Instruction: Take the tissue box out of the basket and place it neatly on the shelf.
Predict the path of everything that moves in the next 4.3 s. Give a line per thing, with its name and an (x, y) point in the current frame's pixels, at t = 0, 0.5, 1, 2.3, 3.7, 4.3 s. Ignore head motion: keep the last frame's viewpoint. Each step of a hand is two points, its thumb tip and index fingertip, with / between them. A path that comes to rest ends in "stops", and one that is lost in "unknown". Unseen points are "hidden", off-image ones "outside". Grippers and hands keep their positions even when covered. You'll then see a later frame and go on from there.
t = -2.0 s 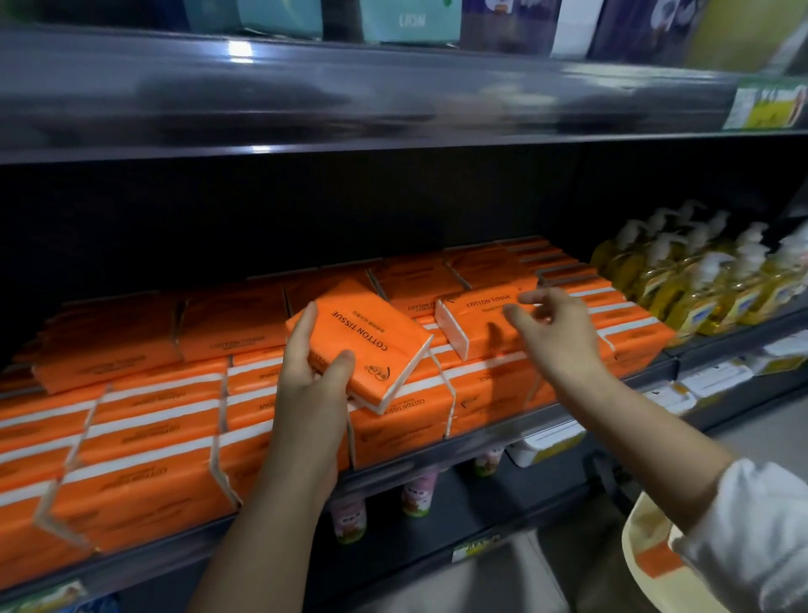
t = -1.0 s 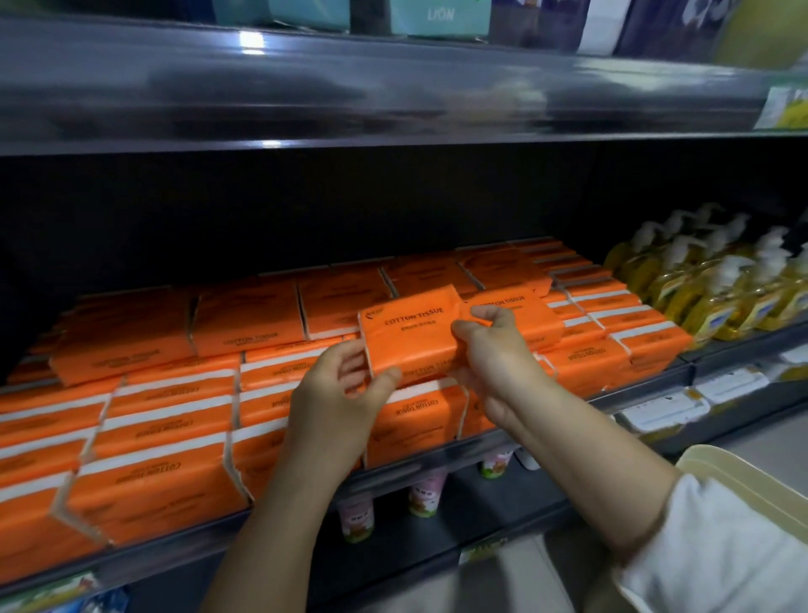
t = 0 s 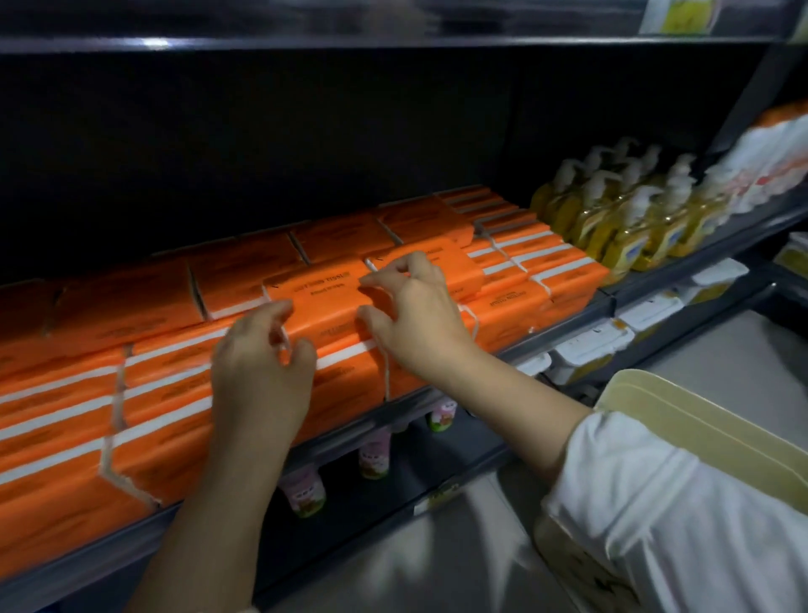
orange tissue pack: (321, 303) (337, 297) stops
orange tissue pack: (606, 481) (606, 481) (637, 462) (616, 462) (457, 406) (195, 335)
left hand: (299, 335)/(285, 294) (484, 418)/(501, 407) (562, 430)/(564, 418) (584, 430)/(583, 420) (462, 403)/(446, 327) (119, 340)/(91, 330)
right hand: (361, 304)/(361, 270) (584, 402)/(577, 391) (655, 459)/(650, 448) (645, 463)/(641, 471) (486, 387)/(467, 330) (229, 323)/(249, 315)

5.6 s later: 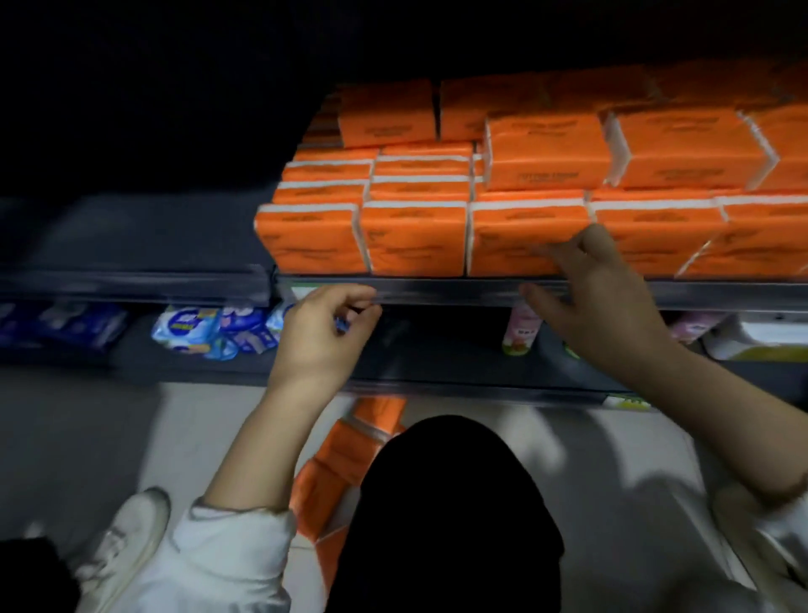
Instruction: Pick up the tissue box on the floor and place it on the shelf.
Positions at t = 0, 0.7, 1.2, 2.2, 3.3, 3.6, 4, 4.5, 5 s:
orange tissue pack: hidden (410, 461) (410, 461) (410, 461) (399, 464) (349, 439) (302, 404) (293, 405) (285, 387)
orange tissue pack: hidden hidden hidden (393, 532) (393, 532) (393, 532) (393, 532) (388, 532) (350, 462)
left hand: (373, 306)/(377, 292) (355, 357)/(346, 353) (169, 444)/(154, 433) (297, 411)/(290, 399) (289, 425)/(288, 412) (319, 443)/(314, 395) (304, 409)/(281, 392) (298, 414)/(274, 398) (276, 393)/(264, 364)
right hand: (523, 286)/(531, 244) (513, 316)/(519, 295) (504, 388)/(511, 354) (449, 441)/(456, 421) (403, 480)/(427, 457) (361, 458)/(373, 431) (364, 461)/(383, 421) (384, 519)/(401, 496) (359, 465)/(363, 430)

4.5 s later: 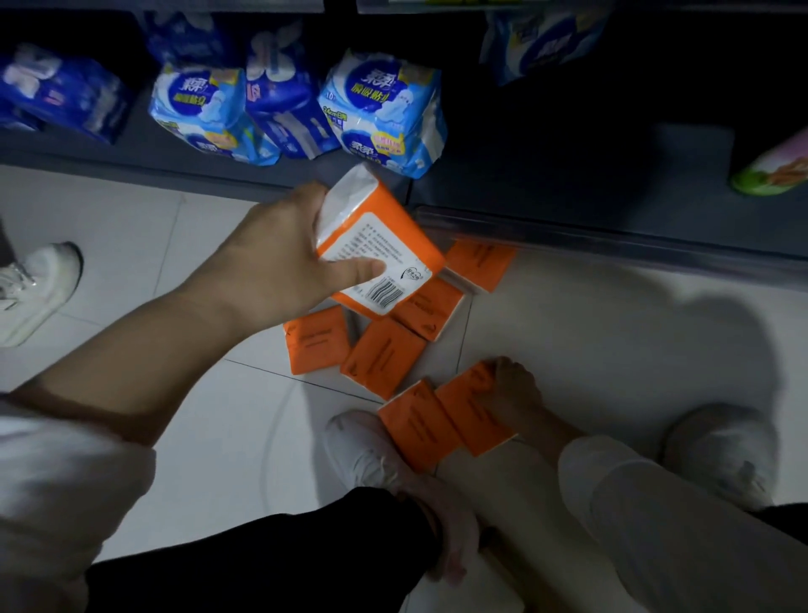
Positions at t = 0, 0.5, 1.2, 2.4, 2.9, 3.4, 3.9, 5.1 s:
orange tissue pack: (376, 246) (367, 207) hidden hidden hidden hidden hidden hidden
orange tissue pack: (477, 407) (452, 336) hidden hidden hidden hidden hidden hidden
left hand: (382, 262)/(340, 230) (347, 220)/(320, 156) unknown
right hand: (471, 391)/(492, 367) (463, 340)/(467, 290) unknown

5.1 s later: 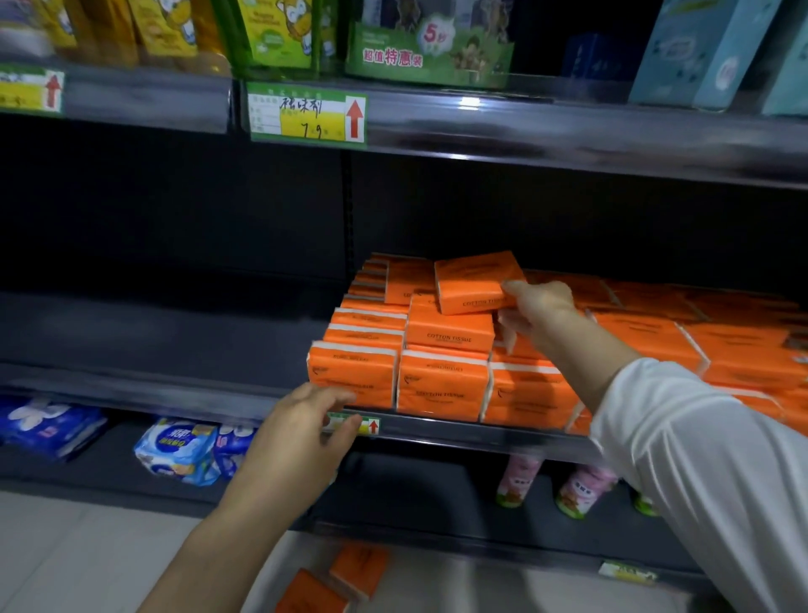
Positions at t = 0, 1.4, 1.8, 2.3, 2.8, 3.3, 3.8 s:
orange tissue pack: outside outside outside outside (192, 609) (161, 512) (365, 385)
orange tissue pack: (311, 595) (311, 595) (300, 611) outside outside (312, 563) (516, 371)
left hand: (356, 411)/(362, 390) outside outside outside outside (163, 528)/(123, 454) (359, 390)/(305, 350)
right hand: (503, 283)/(512, 300) (314, 608)/(317, 583) outside/(321, 571) outside/(347, 579) outside/(306, 595) (347, 565)/(339, 509) (556, 375)/(569, 359)

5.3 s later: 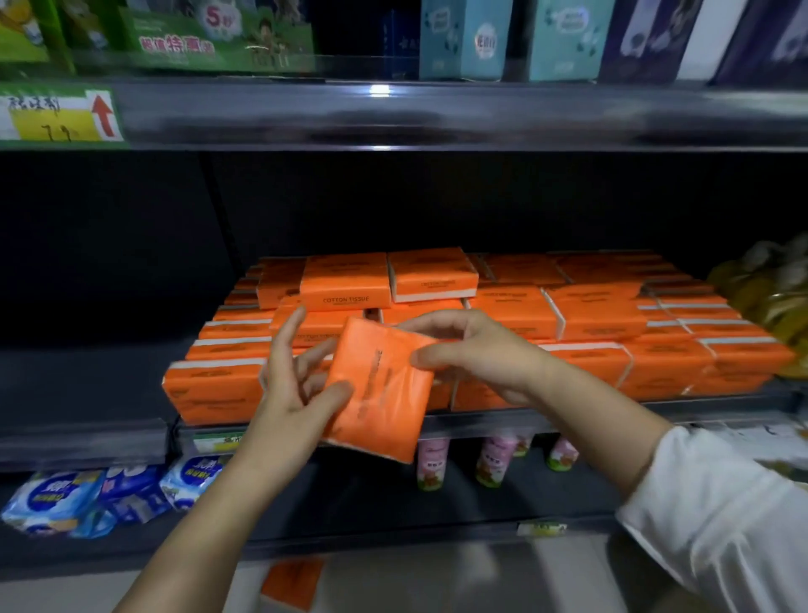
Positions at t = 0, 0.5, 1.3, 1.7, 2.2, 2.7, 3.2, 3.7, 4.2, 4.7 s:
orange tissue pack: (379, 388) (536, 263) (517, 274) stops
orange tissue pack: (292, 583) (292, 583) (292, 583) (292, 583) (292, 583) (292, 583) (291, 577) outside outside outside
left hand: (361, 380)/(317, 300) (355, 404)/(362, 386) (320, 438)/(329, 419) (187, 520)/(197, 492) outside/(83, 612) outside outside outside outside outside
right hand: (408, 361)/(390, 334) (564, 264)/(572, 262) (511, 282)/(549, 252) (291, 517)/(294, 466) (258, 579)/(255, 543) outside/(263, 601) outside/(273, 573) outside/(271, 595) outside outside/(251, 601)

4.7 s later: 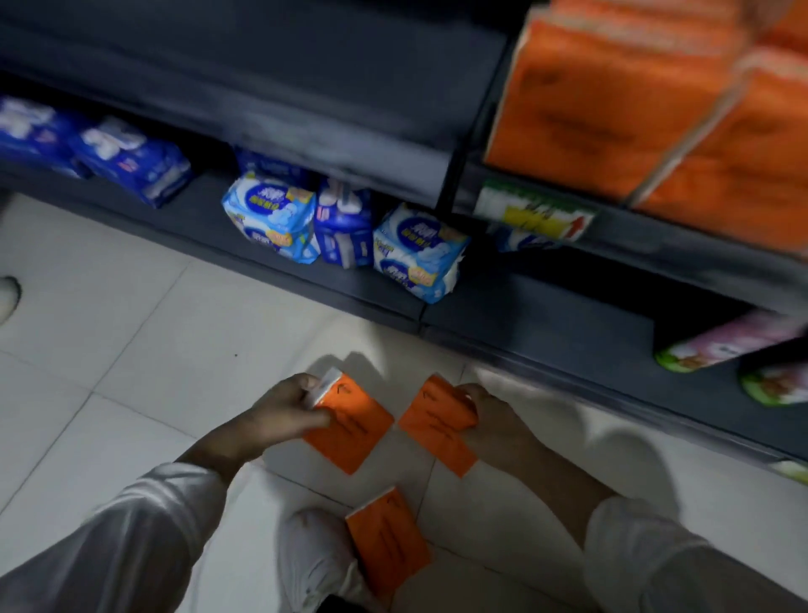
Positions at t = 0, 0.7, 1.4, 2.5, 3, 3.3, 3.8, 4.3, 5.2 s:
orange tissue pack: (346, 421) hidden hidden hidden hidden hidden hidden outside hidden
orange tissue pack: (441, 422) outside outside outside outside stops
left hand: (330, 423)/(327, 404) outside unknown
right hand: (441, 418)/(449, 389) outside unknown

